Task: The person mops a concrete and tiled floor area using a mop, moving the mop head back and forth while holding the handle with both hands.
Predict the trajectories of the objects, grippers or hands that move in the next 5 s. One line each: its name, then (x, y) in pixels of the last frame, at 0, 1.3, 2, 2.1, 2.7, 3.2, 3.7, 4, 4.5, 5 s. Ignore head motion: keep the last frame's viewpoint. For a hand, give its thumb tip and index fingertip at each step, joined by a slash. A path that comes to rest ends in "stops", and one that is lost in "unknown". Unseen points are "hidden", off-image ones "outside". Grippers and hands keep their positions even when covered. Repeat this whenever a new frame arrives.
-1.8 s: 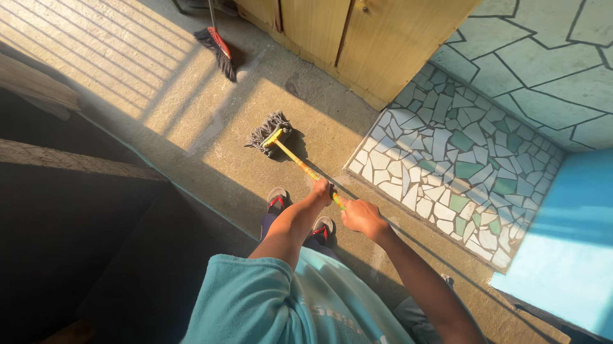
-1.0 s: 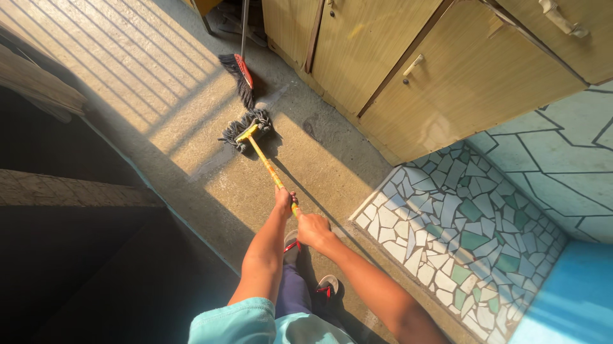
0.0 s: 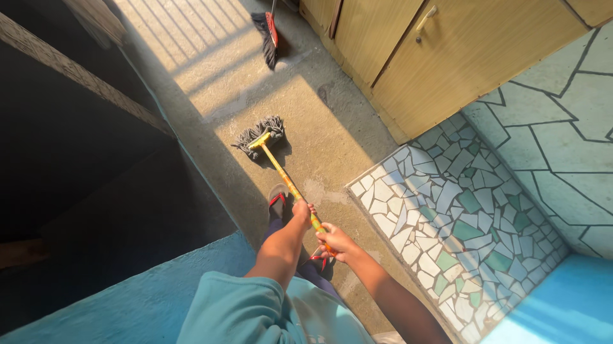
string mop with yellow handle: (277, 165) (235, 131) (205, 125) (188, 123) (210, 134) (293, 171) (301, 152) (286, 141) (285, 133) (285, 178)
left hand: (300, 194)/(305, 197) (266, 157)/(263, 157) (230, 147)/(229, 147) (209, 143)/(215, 143) (234, 160)/(241, 161) (309, 198)/(316, 202) (314, 184)/(317, 184) (293, 168)/(297, 169) (292, 163)/(296, 165) (306, 212)/(310, 214)
right hand: (317, 233)/(321, 222) (297, 177)/(297, 182) (253, 165)/(251, 168) (231, 161)/(228, 162) (264, 184)/(261, 184) (323, 235)/(322, 240) (324, 219)/(322, 222) (302, 202)/(300, 199) (300, 194)/(299, 195) (320, 250)/(319, 254)

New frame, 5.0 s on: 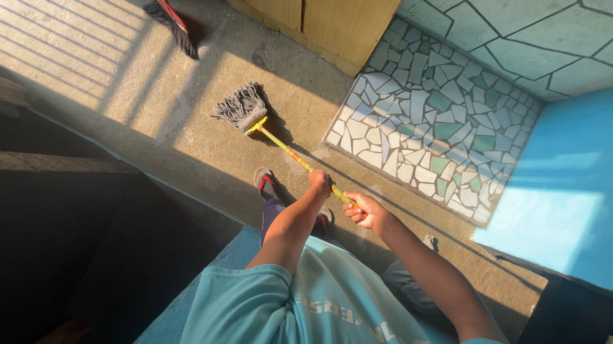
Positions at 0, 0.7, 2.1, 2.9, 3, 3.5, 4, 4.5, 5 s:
string mop with yellow handle: (278, 142) (232, 96) (236, 128) (182, 117) (196, 118) (229, 138) (224, 134) (151, 109) (121, 97)
left hand: (313, 167)/(318, 167) (268, 127)/(274, 128) (273, 140)/(277, 140) (231, 130)/(226, 133) (249, 134)/(245, 135) (279, 154)/(277, 149) (268, 147)/(267, 144) (201, 123)/(196, 121) (166, 113)/(166, 110)
right hand: (345, 194)/(346, 198) (293, 151)/(288, 147) (313, 155)/(313, 158) (263, 143)/(258, 145) (278, 146)/(275, 149) (306, 164)/(299, 164) (290, 157)/(286, 159) (217, 136)/(214, 136) (182, 126)/(179, 127)

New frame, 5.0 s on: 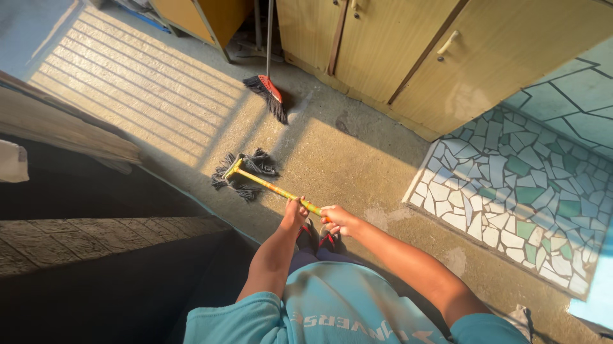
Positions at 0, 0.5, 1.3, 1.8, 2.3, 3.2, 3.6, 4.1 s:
string mop with yellow handle: (262, 183) (289, 165) (217, 151) (244, 160) (240, 161) (248, 159) (243, 158) (254, 172)
left hand: (297, 194)/(295, 191) (329, 194)/(328, 191) (252, 176)/(254, 177) (280, 180)/(284, 184) (275, 194)/(276, 195) (281, 185)/(280, 191) (273, 191)/(267, 184) (290, 213)/(294, 214)
right hand: (320, 212)/(316, 212) (346, 223)/(340, 214) (256, 197)/(254, 191) (286, 219)/(285, 205) (277, 227)/(277, 218) (277, 212)/(277, 207) (269, 214)/(268, 213) (280, 239)/(289, 235)

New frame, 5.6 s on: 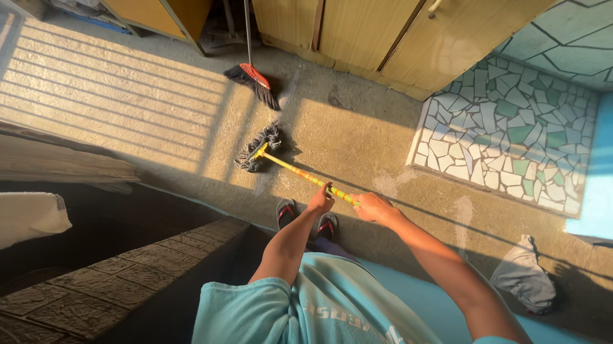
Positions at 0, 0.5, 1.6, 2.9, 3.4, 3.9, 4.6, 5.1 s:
string mop with yellow handle: (285, 165) (249, 148) (257, 163) (264, 161) (294, 166) (287, 163) (291, 173) (307, 174)
left hand: (334, 198)/(331, 179) (301, 180)/(298, 161) (304, 189)/(299, 177) (308, 188)/(305, 175) (345, 200)/(343, 184) (328, 193)/(326, 183) (350, 203)/(340, 179) (357, 215)/(353, 206)
right hand: (357, 210)/(350, 196) (315, 187)/(312, 173) (311, 198)/(308, 191) (316, 194)/(316, 191) (361, 209)/(359, 205) (343, 202)/(344, 199) (359, 207)/(366, 208) (368, 220)/(371, 222)

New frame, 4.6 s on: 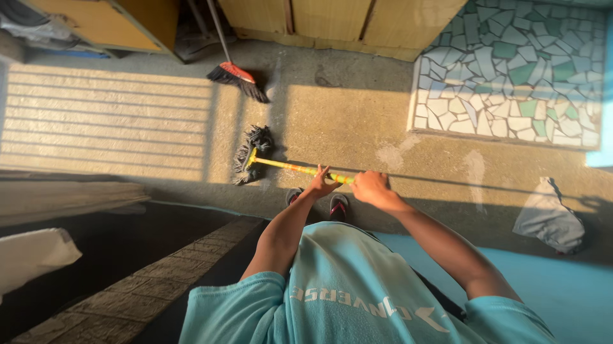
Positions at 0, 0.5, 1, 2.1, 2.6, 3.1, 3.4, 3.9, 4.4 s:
string mop with yellow handle: (279, 164) (295, 163) (246, 155) (267, 166) (252, 168) (292, 165) (267, 164) (254, 166) (297, 166)
left hand: (343, 183)/(330, 161) (352, 194)/(346, 186) (294, 182)/(281, 158) (325, 183)/(314, 171) (315, 174)/(303, 163) (354, 180)/(348, 171) (321, 179)/(315, 169) (317, 178)/(309, 165) (361, 184)/(359, 176)
right hand: (351, 186)/(359, 185) (361, 197)/(365, 198) (298, 189)/(305, 186) (332, 189)/(338, 186) (327, 177)/(328, 173) (374, 184)/(376, 179) (335, 184)/(338, 177) (335, 186)/(335, 182) (385, 194)/(379, 184)

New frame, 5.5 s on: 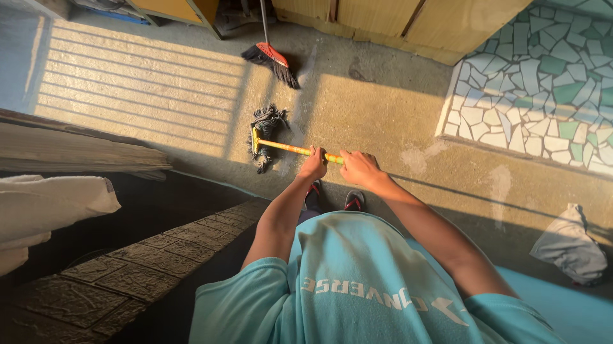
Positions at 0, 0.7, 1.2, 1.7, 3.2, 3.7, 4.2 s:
string mop with yellow handle: (282, 146) (340, 151) (311, 149) (273, 148) (266, 152) (262, 153) (256, 144)
left hand: (325, 158)/(322, 149) (374, 178)/(378, 172) (354, 175)/(353, 166) (320, 169)/(317, 158) (315, 151)/(304, 154) (300, 159)/(296, 161) (294, 158)/(291, 158)
right hand: (343, 168)/(342, 160) (396, 194)/(392, 190) (372, 189)/(364, 180) (335, 182)/(328, 173) (332, 168)/(332, 159) (325, 184)/(325, 176) (318, 179)/(317, 175)

